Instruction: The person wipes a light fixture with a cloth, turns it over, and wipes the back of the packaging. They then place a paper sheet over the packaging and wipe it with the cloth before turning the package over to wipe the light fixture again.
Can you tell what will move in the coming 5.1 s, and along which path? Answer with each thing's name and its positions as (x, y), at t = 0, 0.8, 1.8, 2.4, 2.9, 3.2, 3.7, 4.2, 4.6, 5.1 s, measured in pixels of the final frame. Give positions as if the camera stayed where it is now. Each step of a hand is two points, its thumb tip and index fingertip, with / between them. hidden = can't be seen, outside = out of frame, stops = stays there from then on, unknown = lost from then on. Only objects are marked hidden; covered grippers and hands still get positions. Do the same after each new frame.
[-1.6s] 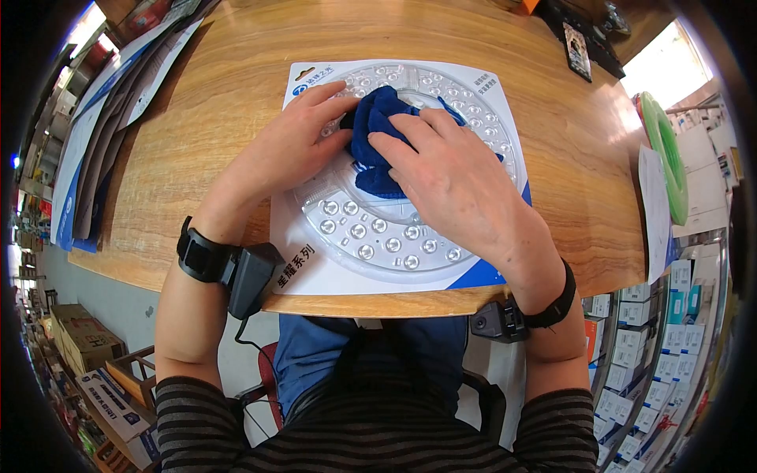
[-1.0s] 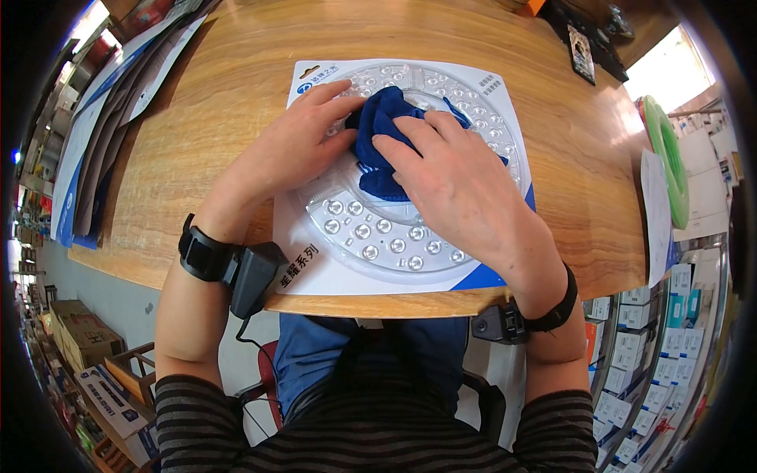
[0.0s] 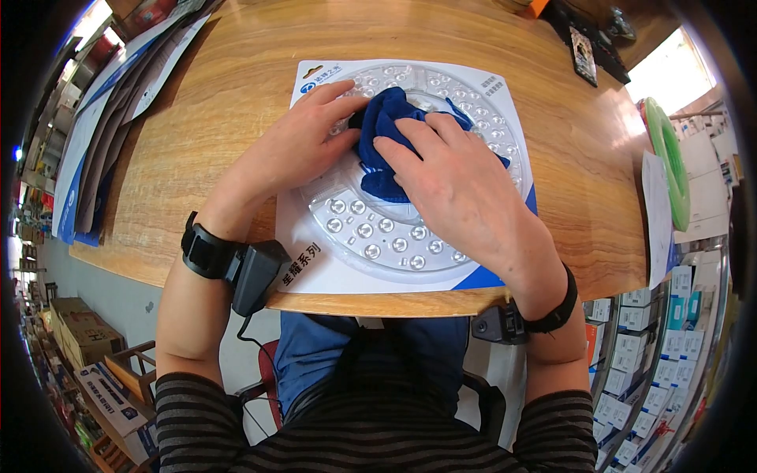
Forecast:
blue cloth: (395, 142) (395, 142) (395, 142) (394, 142) (396, 138) (417, 131) (460, 90) (426, 144) (431, 76) (423, 137)

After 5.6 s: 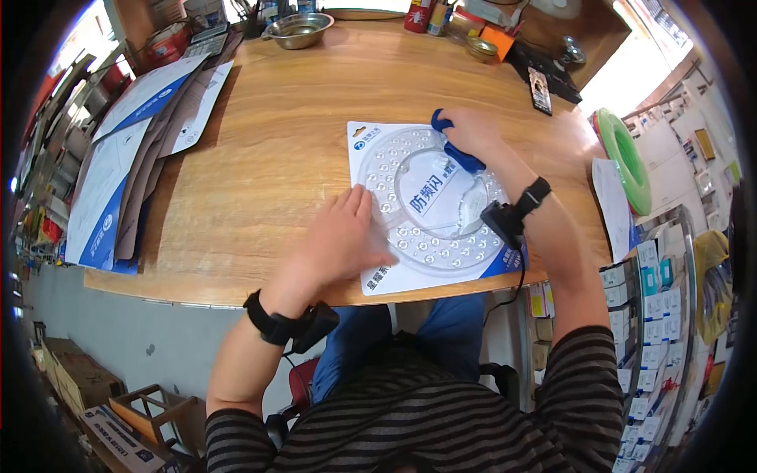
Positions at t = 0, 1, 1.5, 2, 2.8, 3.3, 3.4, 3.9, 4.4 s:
blue cloth: (457, 144) (461, 165) (441, 209) (445, 258) (460, 200) (467, 263) (495, 258) (461, 169) (420, 196)
left hand: (394, 259)/(364, 189) (399, 296)/(377, 234) (401, 294)/(380, 235) (391, 290)/(379, 234) (395, 293)/(370, 228) (396, 304)/(371, 224) (396, 304)/(372, 226) unknown
right hand: (448, 129)/(440, 120) (473, 181)/(464, 170) (439, 246)/(426, 234) (455, 295)/(447, 288) (448, 226)/(439, 212) (474, 297)/(463, 287) (503, 281)/(495, 270) (452, 190)/(444, 179) (424, 228)/(412, 221)

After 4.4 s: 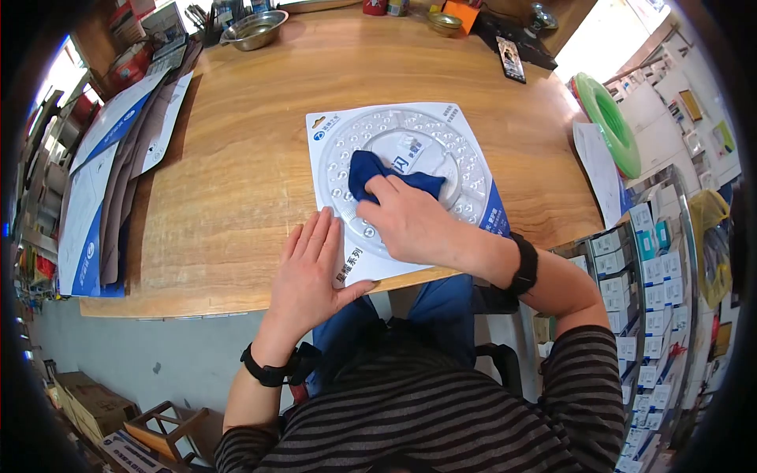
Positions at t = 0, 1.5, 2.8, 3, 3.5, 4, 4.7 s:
blue cloth: (384, 180) (487, 167) (480, 230) (490, 203) (485, 208) (369, 244) (490, 210)
left hand: (371, 284)/(333, 219) (371, 283)/(334, 221) (366, 282)/(337, 219) (369, 288)/(337, 220) (370, 285)/(337, 221) (367, 299)/(339, 216) (368, 302)/(344, 224)
right hand: (390, 213)/(376, 207) (491, 178)/(483, 166) (487, 250)/(483, 242) (495, 205)/(493, 192) (487, 215)/(487, 200) (366, 287)/(365, 276) (494, 212)/(492, 200)

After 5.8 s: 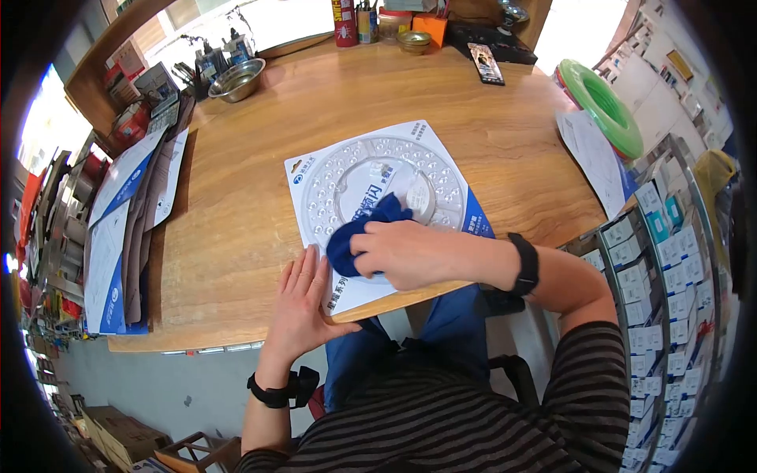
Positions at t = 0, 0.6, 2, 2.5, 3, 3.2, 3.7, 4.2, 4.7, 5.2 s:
blue cloth: (362, 233) (353, 250) (424, 159) (450, 139) (462, 127) (465, 126) (452, 132) (443, 139) (438, 142) (435, 145)
white and blue packaged ring light: (383, 209) (383, 209) (388, 205) (391, 202) (392, 227) (385, 229) (307, 175) (94, 219) (95, 247) (101, 248)
left hand: (357, 329)/(323, 257) (354, 323)/(301, 248) (383, 319)/(359, 252) (412, 309)/(392, 239) (374, 313)/(396, 269) (355, 313)/(383, 264) (240, 289)/(228, 249) (84, 307)/(84, 292) (86, 292)/(89, 284) (86, 289)/(90, 285)
right hand: (384, 271)/(373, 273) (337, 308)/(331, 296) (421, 156)/(410, 146) (445, 131)/(435, 121) (456, 119)/(448, 109) (460, 116)/(453, 105) (463, 116)/(457, 105) (455, 123)/(449, 112) (451, 128)/(444, 118) (447, 133)/(441, 123)

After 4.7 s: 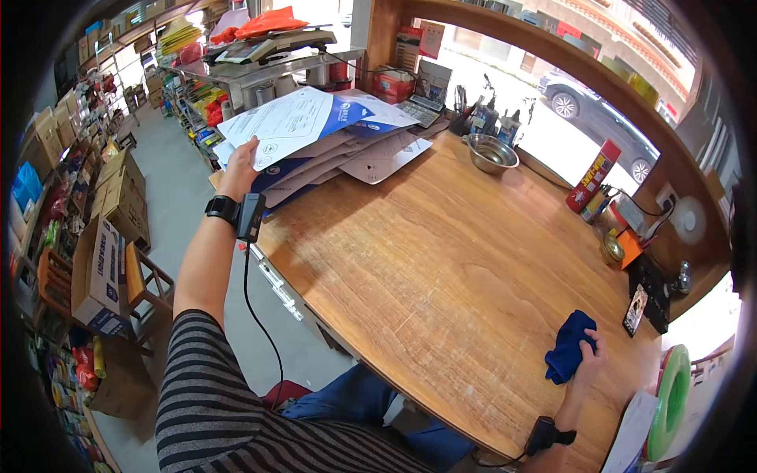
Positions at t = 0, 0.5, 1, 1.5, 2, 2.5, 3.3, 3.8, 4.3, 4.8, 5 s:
blue cloth: (570, 346) (567, 347) (567, 345) (564, 346) (559, 327) stops
white and blue packaged ring light: (632, 433) (632, 433) (632, 433) (632, 433) (632, 433) (628, 441) (600, 450) (572, 423) (536, 352) (489, 329) (491, 331)
left hand: (255, 136)/(262, 134) (257, 134)/(261, 136) (253, 135)/(255, 135) (269, 133)/(293, 100) (538, 335)/(564, 322) (546, 412)/(563, 403) (439, 465)/(449, 463) (485, 411)/(497, 393) (464, 340)/(470, 337) (427, 302)/(432, 296) (426, 299)/(427, 273)
right hand: (583, 343)/(586, 332) (578, 344)/(581, 334) (578, 344)/(581, 333) (576, 339)/(580, 328) (600, 374)/(607, 368) outside outside/(577, 469) outside/(549, 460) (469, 428)/(478, 411) (441, 390)/(445, 376) (436, 390)/(438, 378)

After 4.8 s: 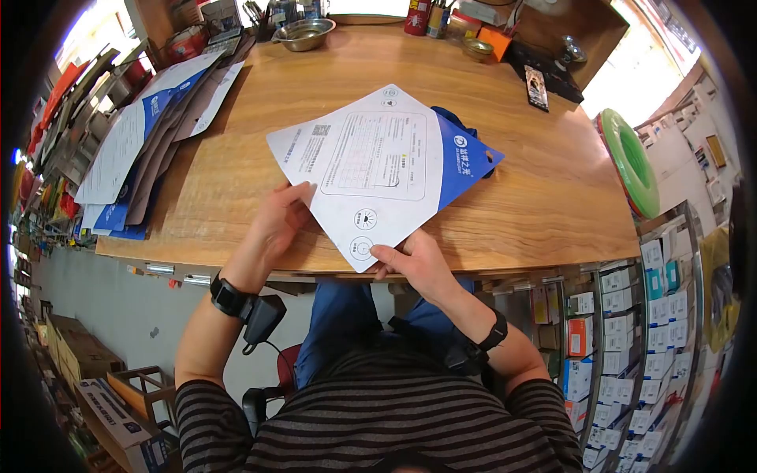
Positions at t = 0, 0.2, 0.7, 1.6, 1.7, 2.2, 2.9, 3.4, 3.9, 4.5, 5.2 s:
blue cloth: (459, 125) (459, 125) (459, 125) (459, 125) (459, 125) (459, 125) (459, 125) (454, 124) (535, 117) (504, 153) (454, 170)
white and blue packaged ring light: (381, 163) (381, 162) (391, 158) (398, 160) (396, 159) (392, 156) (377, 157) (375, 159) (372, 164) stops
left hand: (305, 181)/(310, 175) (294, 177)/(284, 156) (384, 188)/(382, 175) (378, 179)/(379, 172) (375, 187)/(383, 178) (345, 224)/(396, 190) (353, 221)/(379, 200) (363, 216)/(382, 198) (362, 212)/(379, 194) (364, 174)/(378, 157) (307, 201)/(297, 173)
right hand: (376, 248)/(372, 234) (371, 251)/(368, 240) (375, 250)/(370, 240) (381, 248)/(372, 237) (381, 248)/(372, 239) (385, 247)/(377, 240) (457, 201)/(452, 193) (465, 139)/(468, 138) (579, 86)/(572, 84) (558, 93)/(546, 86) (432, 189)/(441, 157)

